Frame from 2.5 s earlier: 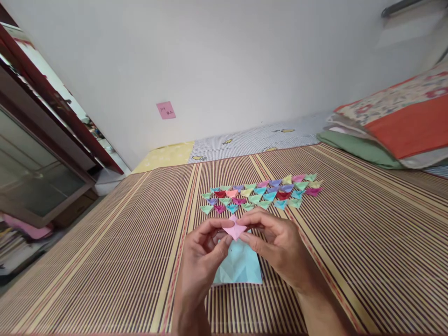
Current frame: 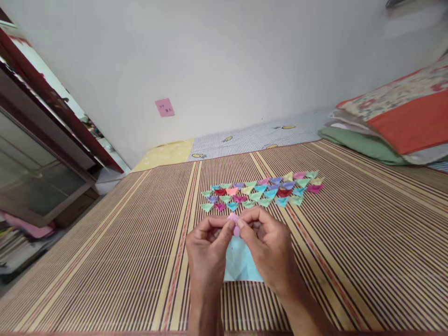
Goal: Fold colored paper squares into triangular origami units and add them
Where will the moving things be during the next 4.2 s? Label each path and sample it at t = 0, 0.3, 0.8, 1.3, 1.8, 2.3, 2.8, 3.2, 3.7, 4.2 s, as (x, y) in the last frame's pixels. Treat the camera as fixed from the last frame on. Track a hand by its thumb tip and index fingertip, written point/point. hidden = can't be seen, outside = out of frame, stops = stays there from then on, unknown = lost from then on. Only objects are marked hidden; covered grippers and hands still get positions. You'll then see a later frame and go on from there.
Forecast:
pink origami paper unit: (234, 224) (235, 225) (235, 222) (235, 223) (247, 235) (245, 222) (240, 219) (244, 222) (241, 219) (242, 215)
left hand: (235, 221)/(232, 224) (235, 220)/(230, 223) (237, 220)/(234, 226) (237, 221)/(237, 229) (248, 230)/(241, 237) (244, 223)/(245, 226) (241, 219)/(234, 220) (245, 222)/(245, 224) (239, 219)/(240, 217) (242, 223)/(237, 216)
right hand: (235, 218)/(240, 229) (235, 217)/(240, 224) (239, 219)/(241, 231) (241, 218)/(243, 232) (246, 220)/(251, 235) (243, 225)/(249, 236) (246, 224)/(246, 230) (251, 217)/(248, 227) (251, 217)/(243, 219) (251, 218)/(245, 217)

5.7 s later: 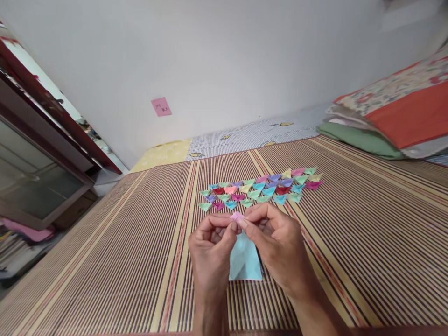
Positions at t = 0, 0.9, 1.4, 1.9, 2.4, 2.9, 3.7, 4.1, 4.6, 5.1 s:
pink origami paper unit: (237, 220) (235, 219) (236, 220) (239, 225) (243, 231) (243, 230) (244, 222) (244, 220) (247, 212) (247, 224)
left hand: (239, 221)/(233, 223) (234, 218)/(234, 228) (234, 218)/(233, 232) (238, 221)/(234, 223) (243, 222)/(244, 232) (243, 222)/(245, 231) (240, 220)/(245, 223) (239, 219)/(243, 222) (242, 216)/(241, 219) (241, 218)/(229, 212)
right hand: (240, 217)/(245, 225) (236, 219)/(240, 234) (238, 218)/(244, 240) (245, 219)/(235, 226) (246, 218)/(242, 227) (248, 218)/(246, 230) (258, 217)/(254, 223) (264, 214)/(255, 221) (252, 211)/(258, 186) (254, 218)/(251, 227)

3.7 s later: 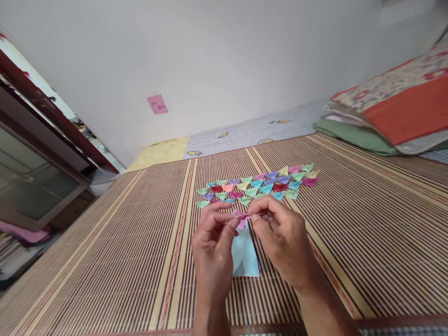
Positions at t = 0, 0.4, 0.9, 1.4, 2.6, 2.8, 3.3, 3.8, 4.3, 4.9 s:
pink origami paper unit: (241, 219) (241, 218) (244, 210) (244, 222) (242, 230) (241, 227) (237, 221) (239, 220) (251, 218) (243, 225)
left hand: (237, 218)/(242, 221) (236, 217)/(240, 219) (239, 213)/(238, 217) (238, 216)/(226, 210) (243, 223)/(245, 230) (242, 221)/(244, 227) (236, 218)/(240, 223) (234, 219)/(244, 222) (244, 219)/(256, 221) (231, 205)/(252, 208)
right hand: (255, 214)/(251, 220) (261, 212)/(252, 219) (249, 209)/(255, 184) (251, 215)/(248, 224) (247, 221)/(244, 231) (248, 216)/(245, 229) (252, 216)/(243, 223) (250, 217)/(248, 227) (253, 221)/(245, 221) (249, 223)/(241, 223)

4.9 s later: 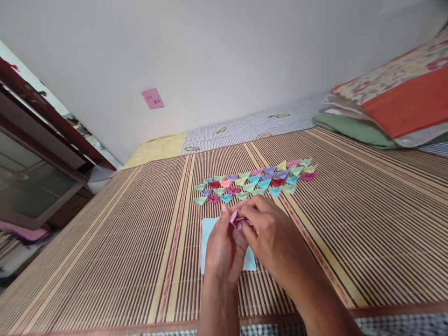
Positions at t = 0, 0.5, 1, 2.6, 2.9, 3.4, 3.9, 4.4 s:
pink origami paper unit: (238, 220) (232, 218) (230, 218) (205, 211) (204, 211) (204, 211) (203, 210) (202, 208)
left hand: (227, 201)/(248, 203) (214, 204)/(236, 197) (216, 205)/(236, 198) (164, 219)/(165, 214) stops
right hand: (246, 218)/(237, 219) (258, 207)/(249, 212) (245, 216)/(239, 224) (206, 211)/(204, 203) (210, 207)/(208, 199) unknown

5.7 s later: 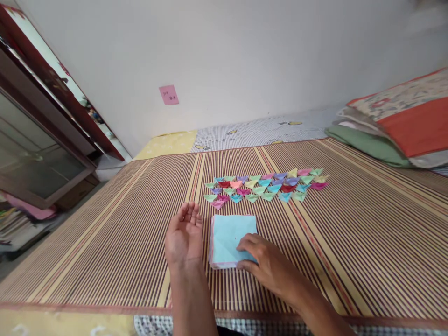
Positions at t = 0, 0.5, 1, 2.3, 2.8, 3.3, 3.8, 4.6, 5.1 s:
light blue paper square: (234, 238) (235, 225) (243, 205) (249, 206) (246, 198) (244, 201) (239, 200) (240, 201) (245, 192)
left hand: (184, 210)/(185, 206) (186, 207)/(188, 205) (229, 206)/(228, 200) (233, 204)/(226, 204) (248, 203)/(240, 204) (245, 203)/(238, 202) (241, 200)/(237, 198) (242, 201)/(236, 198) (245, 200)/(250, 205)
right hand: (240, 264)/(236, 255) (253, 235)/(246, 238) (260, 200)/(256, 200) (269, 202)/(262, 201) (254, 202)/(253, 208) (267, 195)/(266, 198) (263, 201)/(261, 202) (266, 212)/(260, 213) (263, 201)/(269, 215)

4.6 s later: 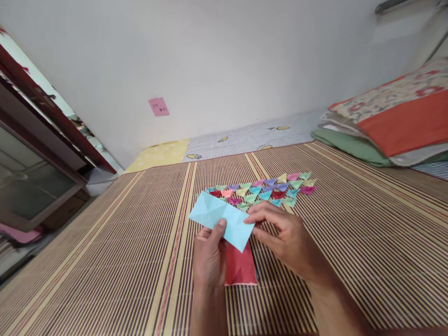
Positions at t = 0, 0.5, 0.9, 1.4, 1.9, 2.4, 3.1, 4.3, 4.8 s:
light blue paper square: (223, 219) (226, 210) (225, 212) (222, 216) (213, 218) (218, 220) (209, 218) (242, 215) (237, 226)
left hand: (228, 217)/(224, 212) (230, 216)/(236, 220) (233, 217)/(234, 218) (237, 219)/(232, 220) (224, 216)/(217, 213) (227, 215)/(220, 211) (222, 215)/(213, 216) (228, 215)/(250, 226) (229, 218)/(221, 212)
right hand: (253, 226)/(246, 228) (248, 216)/(255, 230) (248, 217)/(255, 229) (246, 219)/(252, 232) (241, 219)/(245, 227) (245, 216)/(248, 213) (251, 217)/(249, 218) (261, 214)/(265, 224) (255, 231)/(236, 227)

